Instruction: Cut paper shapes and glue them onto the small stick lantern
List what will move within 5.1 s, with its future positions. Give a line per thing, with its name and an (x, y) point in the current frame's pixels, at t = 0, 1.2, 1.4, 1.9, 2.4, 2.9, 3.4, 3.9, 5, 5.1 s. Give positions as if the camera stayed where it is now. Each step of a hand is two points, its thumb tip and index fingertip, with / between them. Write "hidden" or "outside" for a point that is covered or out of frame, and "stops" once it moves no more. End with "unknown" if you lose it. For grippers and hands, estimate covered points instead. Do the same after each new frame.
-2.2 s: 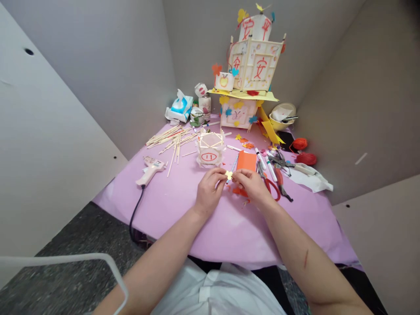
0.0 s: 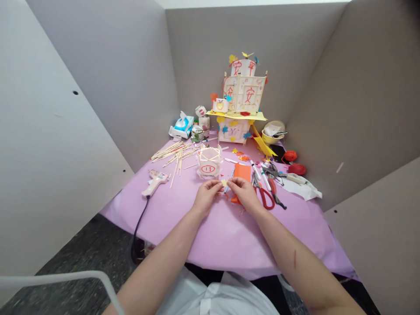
small yellow paper flower: (224, 183) (226, 183) (224, 185) (223, 185) (224, 184) (225, 182) (228, 178) (227, 178) (211, 182) (211, 184)
left hand: (223, 183)/(222, 184) (227, 187)/(228, 182) (228, 186)/(229, 183) (224, 184)/(225, 184) (224, 185)/(224, 187) (222, 184)/(221, 186) (212, 179)/(209, 180) (216, 181)/(215, 181) (217, 187)/(213, 191) (216, 189)/(212, 193)

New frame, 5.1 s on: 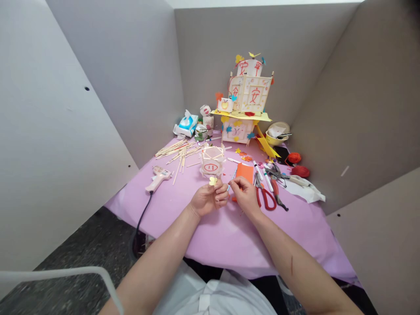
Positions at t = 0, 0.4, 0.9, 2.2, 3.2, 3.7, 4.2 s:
small yellow paper flower: (213, 181) (213, 186) (218, 176) (227, 182) (228, 185) (227, 187) (227, 182)
left hand: (219, 186)/(214, 190) (218, 191)/(213, 195) (218, 179)/(218, 183) (226, 184)/(225, 187) (228, 187)/(228, 189) (228, 189)/(229, 192) (227, 184)/(225, 187)

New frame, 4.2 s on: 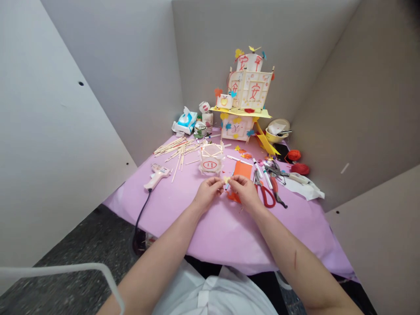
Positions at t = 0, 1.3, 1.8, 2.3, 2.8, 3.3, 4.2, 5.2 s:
left hand: (226, 182)/(224, 184) (225, 185)/(224, 190) (224, 186)/(223, 190) (224, 186)/(224, 191) (225, 185)/(225, 189) (224, 183)/(225, 186) (224, 184)/(228, 185) (160, 180)/(153, 176)

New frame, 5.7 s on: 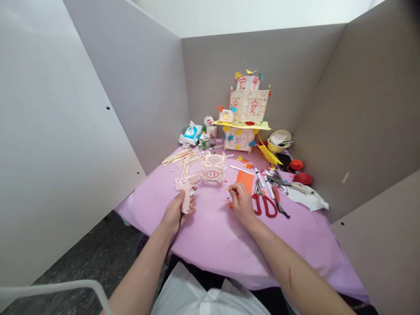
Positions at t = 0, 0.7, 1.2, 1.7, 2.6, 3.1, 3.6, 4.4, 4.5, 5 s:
small yellow paper flower: (227, 188) (225, 191) (225, 197) (225, 201) (224, 201) (225, 201) (228, 196) (229, 188) (228, 186) (221, 184)
pale pink hot glue gun: (186, 188) (199, 198) (199, 201) (200, 204) (201, 204) (202, 204) (203, 205) (162, 186) stops
left hand: (186, 191)/(195, 189) (195, 200)/(206, 206) (194, 204)/(206, 212) (194, 206)/(205, 217) (194, 207)/(204, 218) (195, 207)/(203, 219) (198, 207)/(205, 217) (172, 190)/(161, 182) (185, 189)/(179, 183) (216, 187)/(218, 186)
right hand: (231, 190)/(228, 191) (230, 191)/(227, 192) (228, 195)/(225, 196) (227, 197)/(224, 199) (227, 197)/(224, 199) (227, 197)/(224, 199) (231, 194)/(228, 195) (231, 190)/(230, 190) (229, 189)/(228, 190) (225, 184)/(224, 188)

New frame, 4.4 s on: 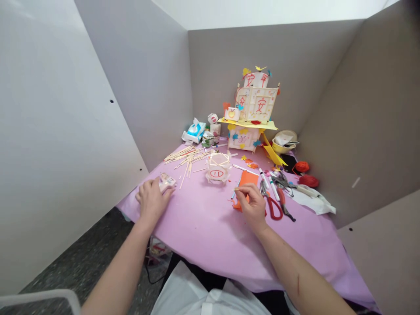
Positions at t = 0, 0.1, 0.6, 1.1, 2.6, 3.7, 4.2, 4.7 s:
small yellow paper flower: (235, 188) (234, 187) (227, 184) (219, 176) (218, 170) (217, 169) stops
left hand: (175, 188)/(165, 179) (190, 188)/(183, 181) (222, 186)/(223, 186) (216, 176)/(217, 176) (215, 171)/(213, 171) stops
right hand: (238, 191)/(236, 191) (235, 189)/(234, 190) (231, 184)/(230, 188) (229, 180)/(230, 176) (226, 165)/(218, 155) stops

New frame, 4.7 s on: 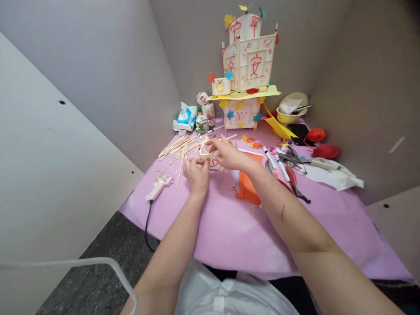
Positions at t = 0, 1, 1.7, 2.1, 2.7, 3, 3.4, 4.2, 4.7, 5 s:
small yellow paper flower: (209, 157) hidden hidden hidden (200, 162) (204, 163) (204, 161) stops
left hand: (207, 160)/(204, 164) (205, 161)/(203, 162) (196, 164)/(196, 162) (191, 170)/(192, 163) (198, 168)/(198, 163) (201, 167)/(203, 163) (202, 166)/(204, 162) (202, 166)/(202, 161) stops
right hand: (219, 156)/(206, 147) (202, 160)/(203, 149) (206, 158)/(201, 146) (203, 156)/(201, 141) (234, 175)/(232, 170) (208, 175)/(207, 163) (205, 171)/(205, 161) (212, 170)/(209, 164) stops

